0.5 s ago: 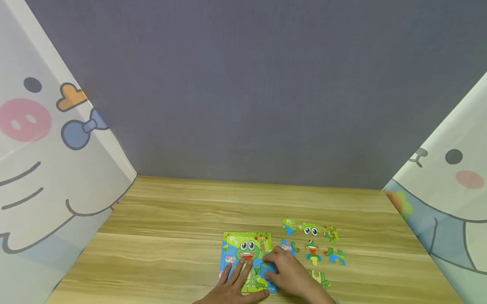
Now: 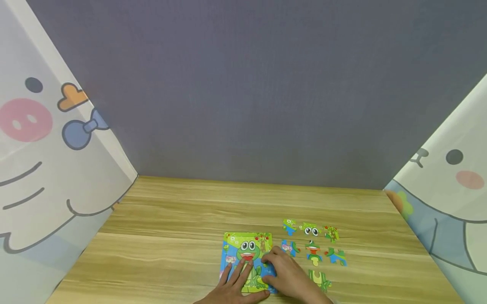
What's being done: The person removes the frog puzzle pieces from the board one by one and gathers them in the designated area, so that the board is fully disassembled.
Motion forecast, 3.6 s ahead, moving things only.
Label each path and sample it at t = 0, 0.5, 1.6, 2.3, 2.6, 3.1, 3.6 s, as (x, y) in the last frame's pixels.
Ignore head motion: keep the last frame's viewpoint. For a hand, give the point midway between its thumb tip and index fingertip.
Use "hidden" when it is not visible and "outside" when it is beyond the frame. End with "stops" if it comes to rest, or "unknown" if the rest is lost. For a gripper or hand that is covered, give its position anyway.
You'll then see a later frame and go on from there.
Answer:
blue and green frog puzzle corner piece: (263, 281) (263, 279) (286, 268) (322, 264) (333, 268) (346, 281) (348, 285)
right hand: (260, 279) (263, 275) (289, 263) (328, 259) (340, 265) (352, 276) (352, 282)

